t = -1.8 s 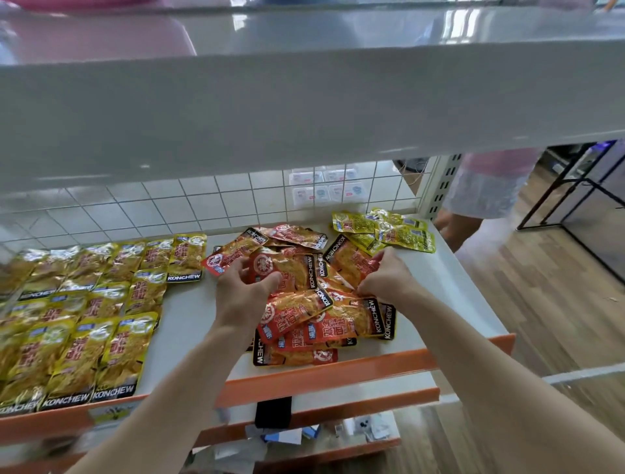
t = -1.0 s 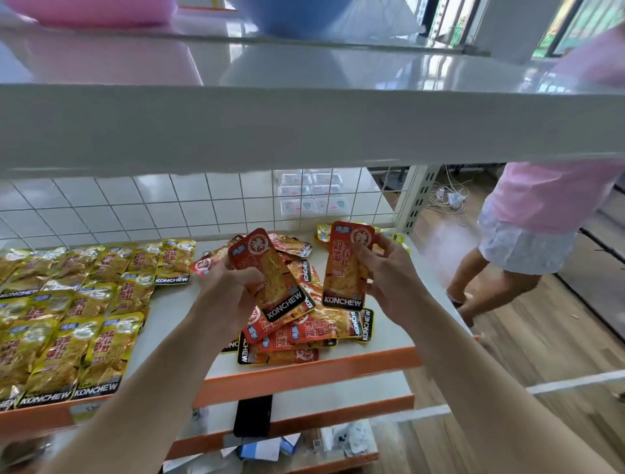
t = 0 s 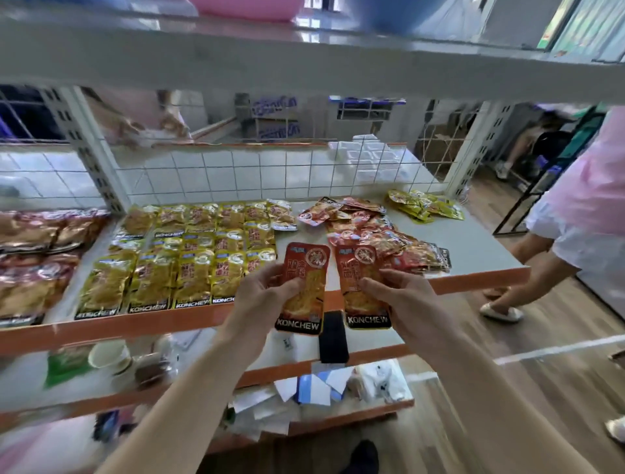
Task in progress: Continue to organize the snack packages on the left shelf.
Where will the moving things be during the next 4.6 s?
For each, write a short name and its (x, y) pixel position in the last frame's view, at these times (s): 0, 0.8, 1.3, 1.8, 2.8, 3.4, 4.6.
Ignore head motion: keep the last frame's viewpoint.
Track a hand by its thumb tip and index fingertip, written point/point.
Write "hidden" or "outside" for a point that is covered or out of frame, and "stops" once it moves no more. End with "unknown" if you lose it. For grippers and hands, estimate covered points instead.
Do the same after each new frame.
red KONCHEW snack packet: (304, 288) (161, 327) (26, 369) outside outside outside outside
red KONCHEW snack packet: (362, 286) (243, 293) (140, 317) outside outside outside outside
left hand: (305, 284)/(303, 270) (164, 316)/(159, 304) (37, 355)/(36, 345) outside outside outside outside
right hand: (358, 284)/(356, 278) (243, 286)/(242, 281) (142, 310)/(139, 307) outside outside outside outside

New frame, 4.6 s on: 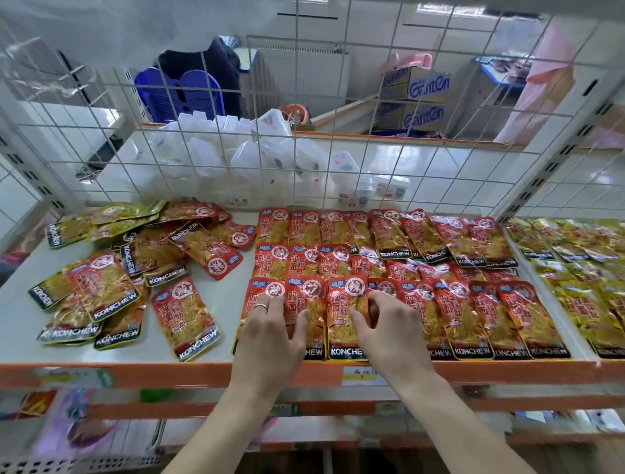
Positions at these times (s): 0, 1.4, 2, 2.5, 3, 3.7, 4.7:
left hand: (306, 312)/(285, 299) (427, 330)/(415, 288) outside outside outside outside outside
right hand: (348, 310)/(359, 312) (471, 336)/(486, 295) outside outside outside outside outside

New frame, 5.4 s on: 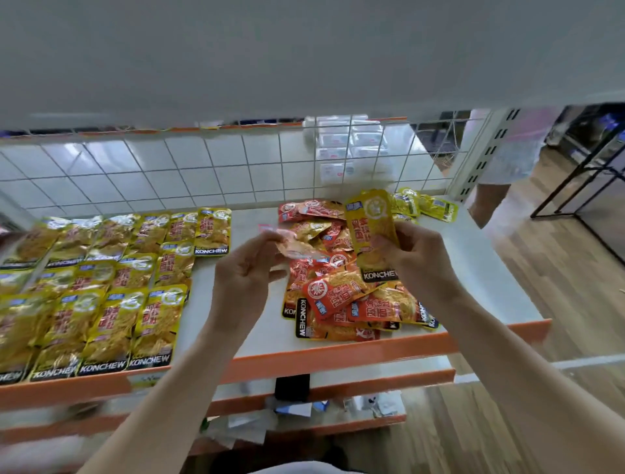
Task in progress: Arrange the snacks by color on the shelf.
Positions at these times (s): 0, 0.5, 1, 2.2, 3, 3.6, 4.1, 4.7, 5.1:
red KONCHEW snack packet: (296, 245) (234, 292) (165, 297) (140, 277) (126, 287) (24, 343) outside outside outside
yellow KONCHEW snack packet: (372, 236) (300, 274) (227, 277) (206, 274) (209, 278) (182, 281) (182, 281) hidden hidden
left hand: (269, 246)/(292, 237) (220, 289)/(214, 289) (139, 291)/(120, 275) (109, 269)/(93, 254) (83, 279)/(76, 265) outside outside outside outside
right hand: (372, 237)/(368, 237) (305, 266)/(301, 259) (238, 270)/(234, 266) (212, 263)/(219, 265) (209, 268)/(225, 267) (44, 347)/(65, 310) outside outside outside

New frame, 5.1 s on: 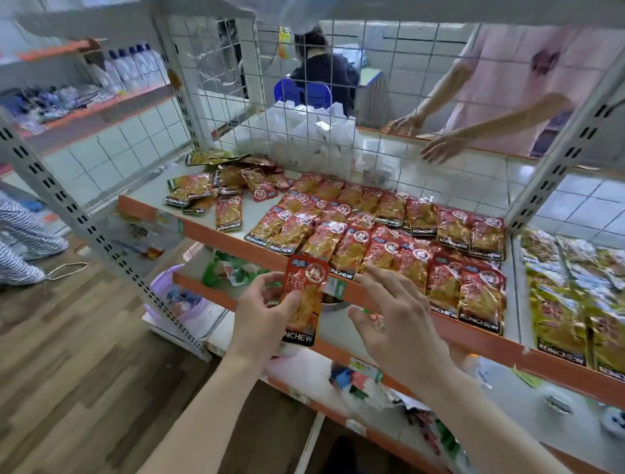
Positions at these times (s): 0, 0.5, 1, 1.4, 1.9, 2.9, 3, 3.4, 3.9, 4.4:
red KONCHEW snack packet: (303, 300) (279, 239) (271, 217) stops
yellow KONCHEW snack packet: hidden (179, 182) (179, 182) (179, 182) (179, 182) (179, 182) (179, 182) (179, 182) (183, 177) (179, 168)
left hand: (302, 289)/(291, 276) (278, 232)/(271, 224) (272, 211)/(267, 205) (272, 213)/(266, 209) (266, 213)/(262, 217) (174, 187)/(175, 180) (172, 188)/(172, 180) (159, 185)/(160, 181) (182, 173)/(179, 170) (169, 168)/(172, 168)
right hand: (349, 308)/(356, 272) (327, 240)/(332, 218) (307, 221)/(315, 202) (291, 213)/(300, 199) (281, 218)/(291, 201) (197, 182)/(207, 171) (194, 181)/(203, 170) (188, 176)/(195, 163) (186, 180)/(205, 184) (197, 173)/(196, 171)

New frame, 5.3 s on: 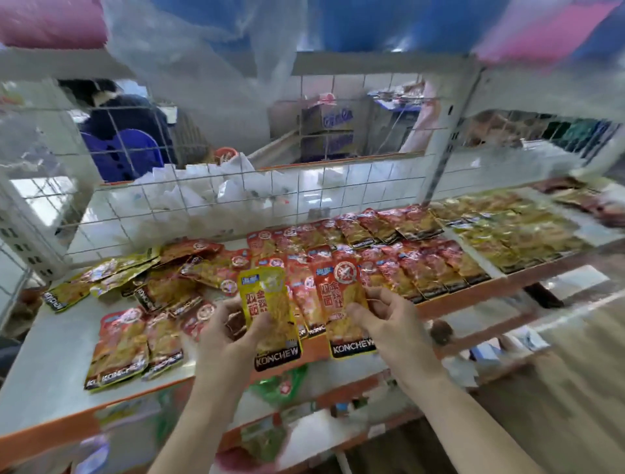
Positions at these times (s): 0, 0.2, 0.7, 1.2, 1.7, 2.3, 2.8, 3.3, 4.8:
yellow KONCHEW snack packet: (269, 318) (322, 316) (335, 285) (309, 241) (305, 226) (306, 225) (309, 229) (327, 228) (602, 248)
red KONCHEW snack packet: (343, 308) (405, 309) (411, 274) (366, 224) (348, 219) (340, 220) (341, 222) (348, 220) hidden
left hand: (268, 312)/(260, 308) (322, 312)/(318, 309) (338, 279)/(328, 275) (311, 237)/(304, 234) (306, 220)/(299, 220) (308, 222)/(301, 219) (309, 225)/(303, 223) (327, 223)/(320, 222) (600, 244)/(595, 241)
right hand: (346, 301)/(348, 294) (403, 301)/(406, 293) (407, 275)/(408, 268) (367, 227)/(372, 219) (346, 222)/(348, 218) (340, 223)/(343, 224) (345, 225)/(348, 221) (361, 234)/(365, 220) outside

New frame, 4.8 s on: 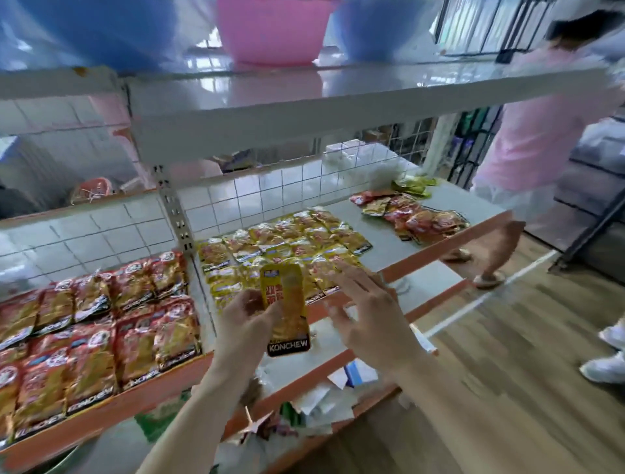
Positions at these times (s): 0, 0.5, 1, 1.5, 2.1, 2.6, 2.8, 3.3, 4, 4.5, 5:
yellow KONCHEW snack packet: (285, 308) (346, 271) (352, 261) (357, 262) (353, 269) stops
left hand: (286, 301)/(277, 300) (350, 249)/(345, 252) (360, 236)/(357, 242) (371, 238)/(364, 241) (367, 248)/(350, 254) (370, 252)/(354, 253) (378, 253)/(358, 243) (379, 251)/(358, 237) (363, 253)/(344, 240) (340, 257)/(315, 243) (342, 257)/(315, 244)
right hand: (329, 301)/(324, 275) (384, 248)/(382, 232) (382, 235)/(374, 222) (386, 239)/(375, 227) (384, 236)/(370, 227) (378, 246)/(366, 229) (376, 251)/(362, 231) (379, 255)/(363, 234) (377, 246)/(359, 228) (354, 253)/(334, 238) (356, 248)/(337, 235)

